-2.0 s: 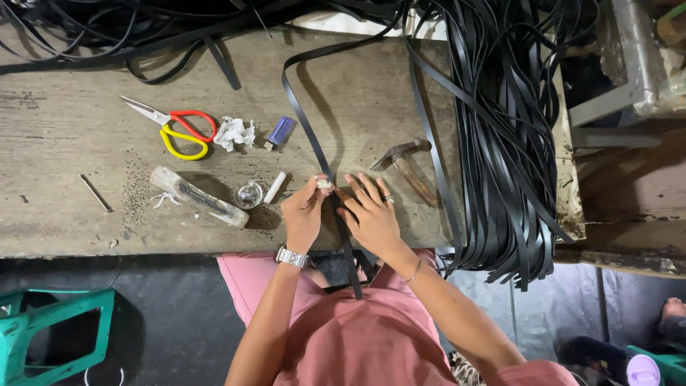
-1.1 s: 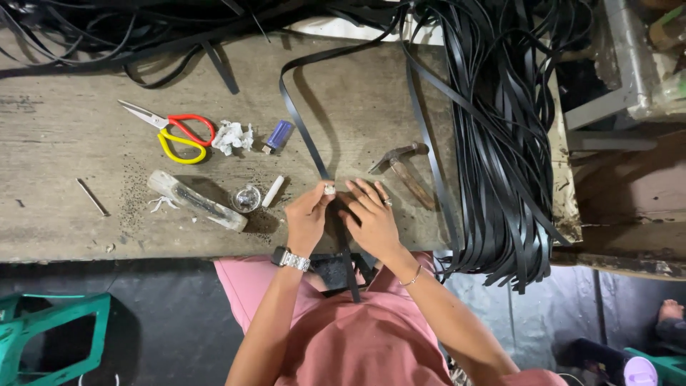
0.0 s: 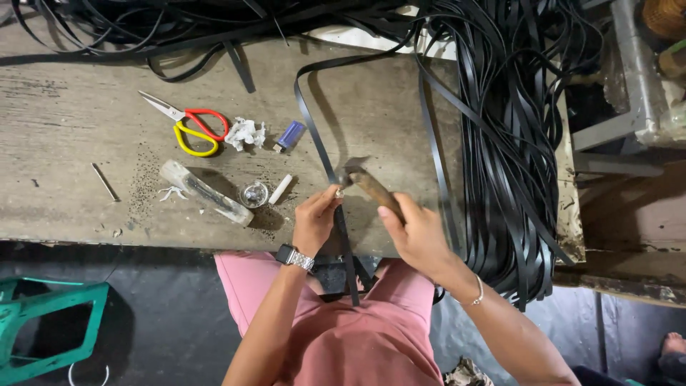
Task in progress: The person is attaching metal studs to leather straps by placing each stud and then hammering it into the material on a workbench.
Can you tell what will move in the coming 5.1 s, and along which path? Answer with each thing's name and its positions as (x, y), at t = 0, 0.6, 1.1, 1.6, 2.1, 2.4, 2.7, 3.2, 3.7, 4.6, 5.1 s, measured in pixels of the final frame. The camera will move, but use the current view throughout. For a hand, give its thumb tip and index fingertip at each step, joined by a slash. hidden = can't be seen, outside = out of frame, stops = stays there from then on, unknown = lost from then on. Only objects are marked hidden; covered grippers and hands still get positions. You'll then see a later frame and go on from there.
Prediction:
wooden-handled hammer: (374, 189) (411, 177) (397, 188) (399, 188) (399, 188) (399, 188) (399, 188) (399, 188) (400, 186) (379, 194) (407, 180)
metal punch with white wrapping: (339, 194) (340, 196) (338, 193) (299, 182) (310, 203) (316, 199) (331, 191) (337, 193) (344, 196) stops
left hand: (337, 200)/(338, 182) (338, 200)/(341, 183) (341, 197)/(342, 182) (297, 183)/(296, 172) (308, 207)/(302, 194) (318, 201)/(310, 186) (332, 196)/(326, 180) (340, 196)/(339, 182) (341, 199)/(345, 185) stops
right hand: (378, 213)/(386, 202) (410, 194)/(425, 184) (396, 206)/(409, 192) (337, 232)/(339, 219) (340, 233)/(344, 215) (338, 235)/(342, 195) (335, 233)/(344, 192) (337, 233)/(345, 193) (396, 198)/(413, 190) (376, 216)/(384, 209) (393, 191)/(399, 176)

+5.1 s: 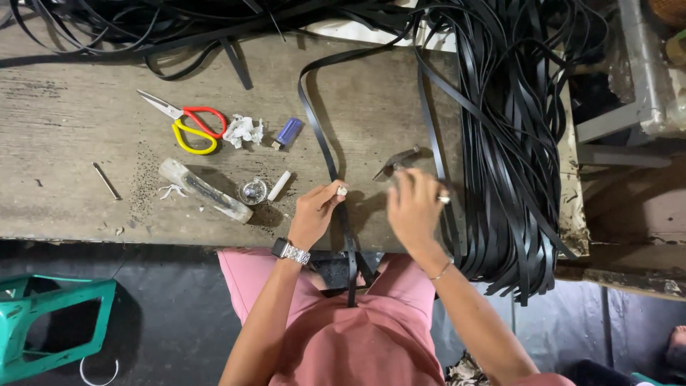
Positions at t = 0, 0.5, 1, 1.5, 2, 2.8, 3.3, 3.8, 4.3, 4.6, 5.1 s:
wooden-handled hammer: (405, 175) (408, 178) (408, 178) (408, 178) (408, 178) (411, 178) (384, 197) (398, 179) stops
metal punch with white wrapping: (342, 191) (318, 182) (330, 189) (331, 189) (333, 190) (342, 195) (341, 194) (341, 195) (340, 195) (316, 182) (329, 188)
left hand: (340, 196)/(343, 181) (316, 186)/(314, 173) (333, 193)/(326, 177) (335, 195)/(330, 179) (336, 194)/(334, 180) (336, 198)/(340, 182) (337, 200)/(340, 184) (338, 201)/(341, 184) (335, 200)/(337, 183) (313, 186)/(309, 173) (330, 193)/(325, 179)
right hand: (392, 187)/(397, 172) (338, 212)/(339, 185) (332, 225)/(341, 190) (330, 227)/(340, 190) (331, 226)/(341, 190) (407, 192)/(416, 186) (388, 218)/(404, 230) (398, 197)/(414, 199) (339, 205)/(339, 186) (334, 210)/(336, 186) (333, 216)/(340, 191)

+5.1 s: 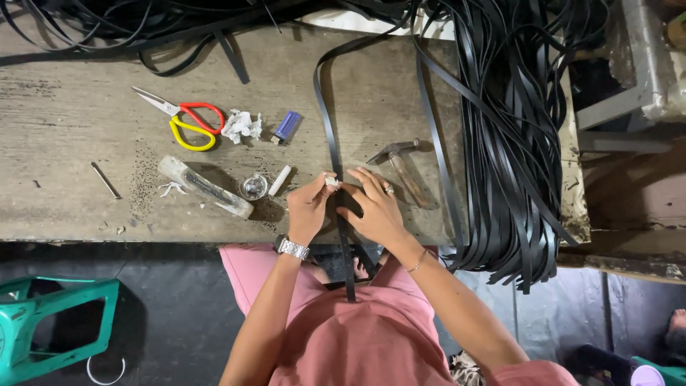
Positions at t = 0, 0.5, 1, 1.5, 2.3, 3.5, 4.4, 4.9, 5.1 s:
wooden-handled hammer: (403, 170) (403, 170) (405, 165) (370, 189) (400, 168) (405, 169) stops
metal punch with white wrapping: (331, 181) (332, 181) (338, 185) (340, 186) (343, 186) (308, 178) (319, 178) (327, 177) (328, 178)
left hand: (332, 186)/(326, 172) (333, 185)/(329, 171) (336, 187)/(336, 173) (338, 190)/(340, 175) (338, 188)/(341, 174) (313, 180)/(302, 172) (322, 181)/(314, 168) (329, 184)/(321, 171) (330, 184)/(324, 172)
right hand: (336, 209)/(342, 184) (336, 211)/(341, 185) (402, 178)/(418, 174) (371, 205)/(387, 215) (398, 180)/(405, 169) (343, 212)/(344, 203) (341, 207)/(338, 189) (338, 214)/(341, 186) (338, 214)/(339, 185)

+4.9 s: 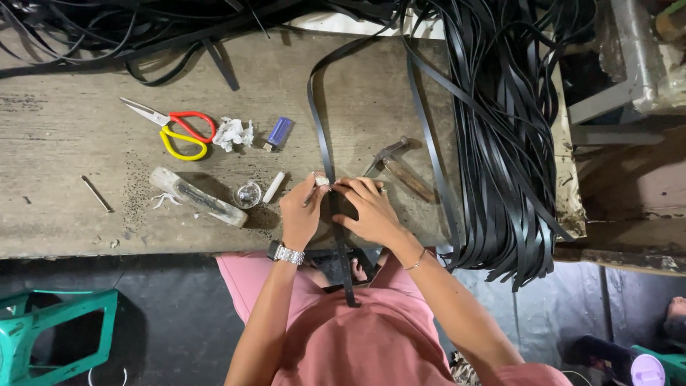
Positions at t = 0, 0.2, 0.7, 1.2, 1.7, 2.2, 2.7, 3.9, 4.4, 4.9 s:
wooden-handled hammer: (400, 172) (400, 172) (400, 172) (400, 172) (400, 172) (400, 169) (365, 191) (404, 170) stops
metal punch with white wrapping: (322, 181) (322, 182) (322, 182) (322, 183) (323, 184) (334, 187) (333, 187) (295, 177) (315, 187) (317, 193)
left hand: (323, 188)/(315, 176) (324, 188)/(317, 177) (325, 188)/(319, 177) (322, 188)/(315, 176) (325, 189)/(322, 178) (333, 193)/(331, 177) (332, 194)/(333, 175) (300, 175)/(302, 181) (320, 195)/(312, 184) (311, 137)/(339, 129)
right hand: (333, 218)/(335, 190) (334, 218)/(333, 189) (334, 218)/(333, 189) (334, 218)/(332, 189) (333, 218)/(333, 187) (402, 181)/(415, 179) (365, 209)/(384, 208) (334, 221)/(355, 209) (351, 216)/(352, 220) (382, 196)/(375, 195)

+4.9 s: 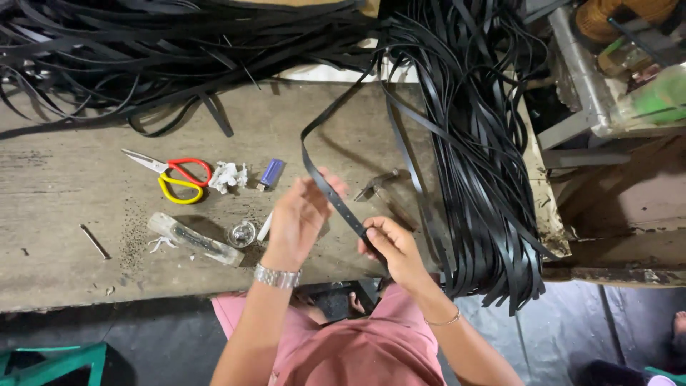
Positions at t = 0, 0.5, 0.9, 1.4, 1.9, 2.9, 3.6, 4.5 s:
metal punch with white wrapping: (308, 230) (310, 237) (310, 237) (310, 237) (310, 237) (310, 237) (310, 237) (271, 218)
black leather strap: (310, 166) (255, 168) (160, 27) hidden hidden hidden hidden hidden
black leather strap: (407, 161) (407, 161) (407, 161) (407, 161) (400, 176) (430, 172) (326, 167) (303, 158)
left hand: (300, 179)/(325, 171) (129, 103)/(168, 96) outside (83, 77)/(87, 69) (393, 251)/(404, 252) (418, 292)/(414, 287) (294, 250)/(297, 249) (269, 227)/(267, 222)
right hand: (369, 230)/(363, 229) (424, 205)/(417, 198) (387, 86)/(383, 87) (316, 101)/(310, 95) (435, 267)/(439, 261) (434, 228)/(429, 227) (334, 234)/(322, 222) (323, 326)/(303, 304)

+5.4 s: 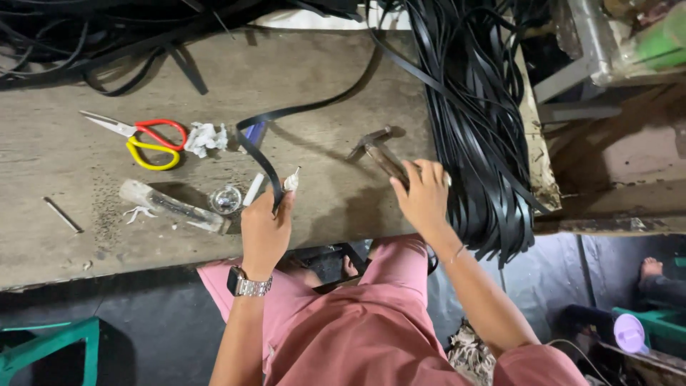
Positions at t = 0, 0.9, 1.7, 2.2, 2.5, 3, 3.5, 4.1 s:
wooden-handled hammer: (385, 161) (410, 141) stops
metal punch with white wrapping: (292, 182) (294, 182) (276, 190) (253, 183) (268, 192) (355, 241) (325, 264) (309, 213)
black leather strap: (300, 108) (306, 105) (298, 111) (284, 117) (284, 115) (282, 117) (299, 124) (279, 121)
left hand: (289, 191)/(289, 197) (291, 187)/(295, 198) (271, 199)/(275, 205) (250, 197)/(255, 213) (267, 200)/(271, 224) (352, 238)/(347, 260) (316, 266)/(324, 281) (325, 217)/(314, 226)
right hand: (391, 179)/(404, 164) (372, 226)/(374, 200) (311, 240)/(311, 232) (288, 225)/(280, 181) (303, 252)/(293, 227) (335, 194)/(331, 200) (357, 150)/(354, 152) (319, 185)/(317, 182)

